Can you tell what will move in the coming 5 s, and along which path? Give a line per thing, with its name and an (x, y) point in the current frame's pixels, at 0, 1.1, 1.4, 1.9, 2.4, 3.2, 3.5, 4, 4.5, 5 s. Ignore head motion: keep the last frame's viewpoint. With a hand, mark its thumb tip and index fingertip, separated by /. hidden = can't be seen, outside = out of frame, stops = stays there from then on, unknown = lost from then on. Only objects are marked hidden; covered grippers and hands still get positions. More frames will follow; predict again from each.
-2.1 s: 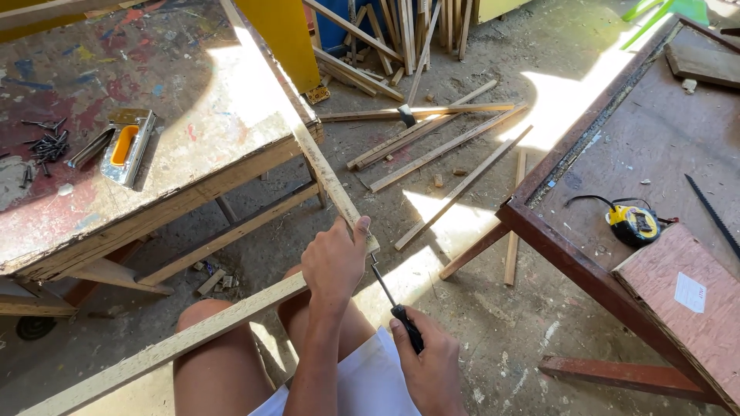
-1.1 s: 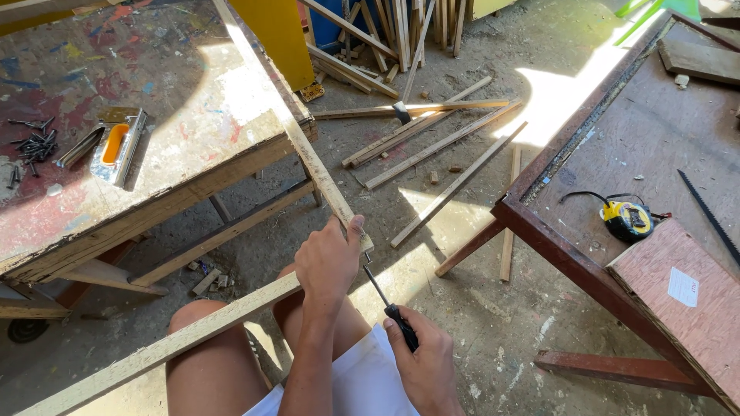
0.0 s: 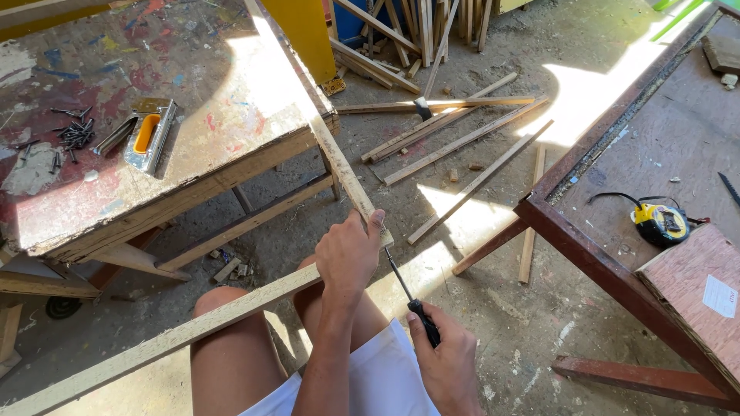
right hand: (410, 318)/(414, 309) (407, 316)/(411, 314) (412, 307)/(403, 322) (406, 312)/(412, 313) (426, 299)/(413, 316) (425, 292)/(417, 312) (400, 310)/(405, 317) (422, 294)/(410, 316) (407, 312)/(409, 303) (425, 292)/(404, 303)

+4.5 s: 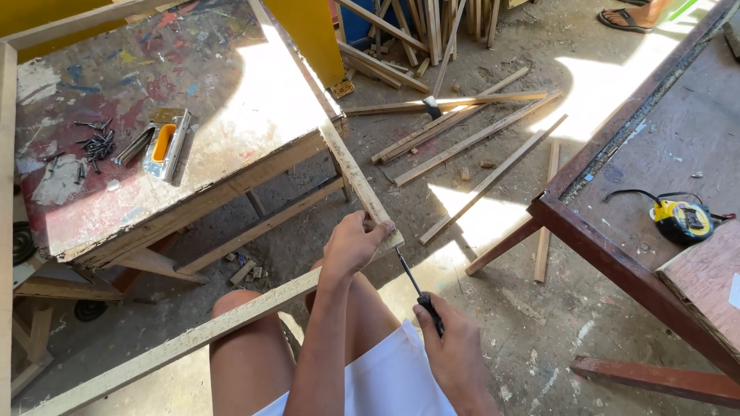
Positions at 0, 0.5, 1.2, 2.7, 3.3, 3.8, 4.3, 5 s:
right hand: (420, 311)/(421, 302) (438, 292)/(416, 302) (415, 302)/(418, 318) (409, 314)/(414, 309) (429, 289)/(415, 300) (409, 297)/(418, 300) (427, 293)/(419, 312) (431, 286)/(417, 307)

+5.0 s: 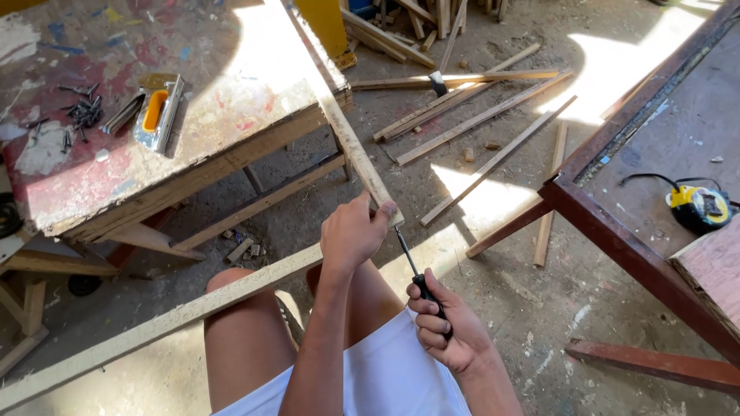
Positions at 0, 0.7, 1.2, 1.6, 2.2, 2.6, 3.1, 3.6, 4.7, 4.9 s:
right hand: (434, 270)/(419, 291) (427, 269)/(415, 291) (416, 279)/(424, 286) (435, 265)/(420, 287) (416, 284)/(425, 288) (417, 289)/(422, 300) (414, 289)/(418, 299) (410, 290)/(417, 293) stops

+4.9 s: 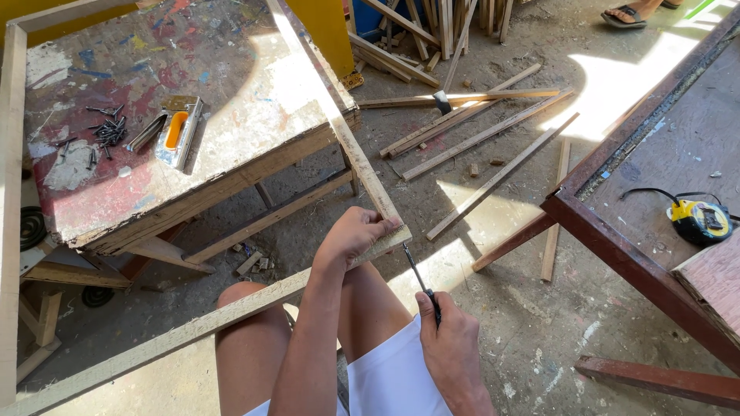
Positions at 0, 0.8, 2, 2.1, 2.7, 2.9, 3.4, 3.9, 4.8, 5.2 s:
right hand: (418, 299)/(421, 310) (435, 282)/(422, 300) (438, 279)/(429, 305) (440, 281)/(432, 302) (417, 291)/(423, 307) (430, 279)/(428, 308) (421, 301)/(420, 304) (421, 291)/(430, 320) (423, 291)/(432, 292) (433, 278)/(433, 308)

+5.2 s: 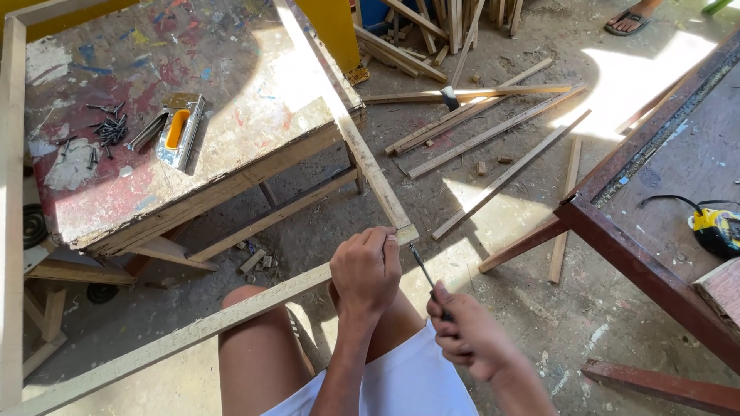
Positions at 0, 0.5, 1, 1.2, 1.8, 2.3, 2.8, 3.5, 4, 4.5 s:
right hand: (438, 285)/(438, 317) (429, 310)/(429, 310) (426, 300)/(439, 320) (421, 303)/(431, 327) (449, 291)/(445, 324) (426, 315)/(429, 310) (431, 303)/(442, 326) (445, 292)/(440, 317) (434, 304)/(441, 318) (428, 302)/(436, 336)

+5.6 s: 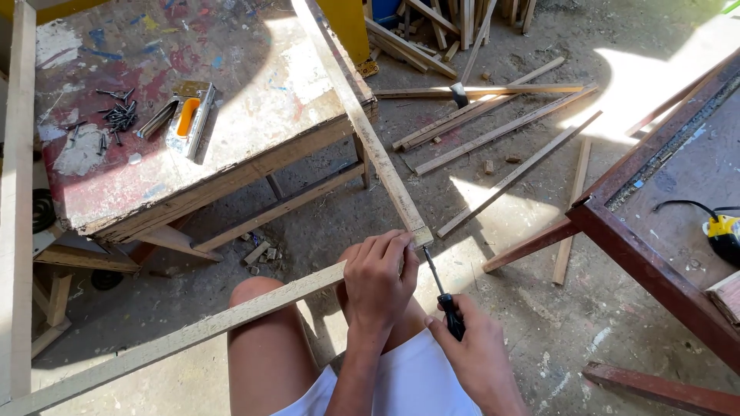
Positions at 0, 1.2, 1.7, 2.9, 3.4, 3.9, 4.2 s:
black-handled screwdriver: (444, 296) (446, 295) (441, 294) (460, 290) (455, 291) stops
left hand: (405, 252)/(409, 234) (412, 250)/(410, 241) (409, 250)/(409, 239) (414, 254)/(417, 246) (415, 255)/(420, 246) stops
right hand: (432, 323)/(439, 314) (440, 301)/(444, 328) (457, 288)/(450, 314) (450, 302)/(461, 304) (452, 297)/(458, 327) (469, 292)/(453, 307) (450, 311)/(456, 310)

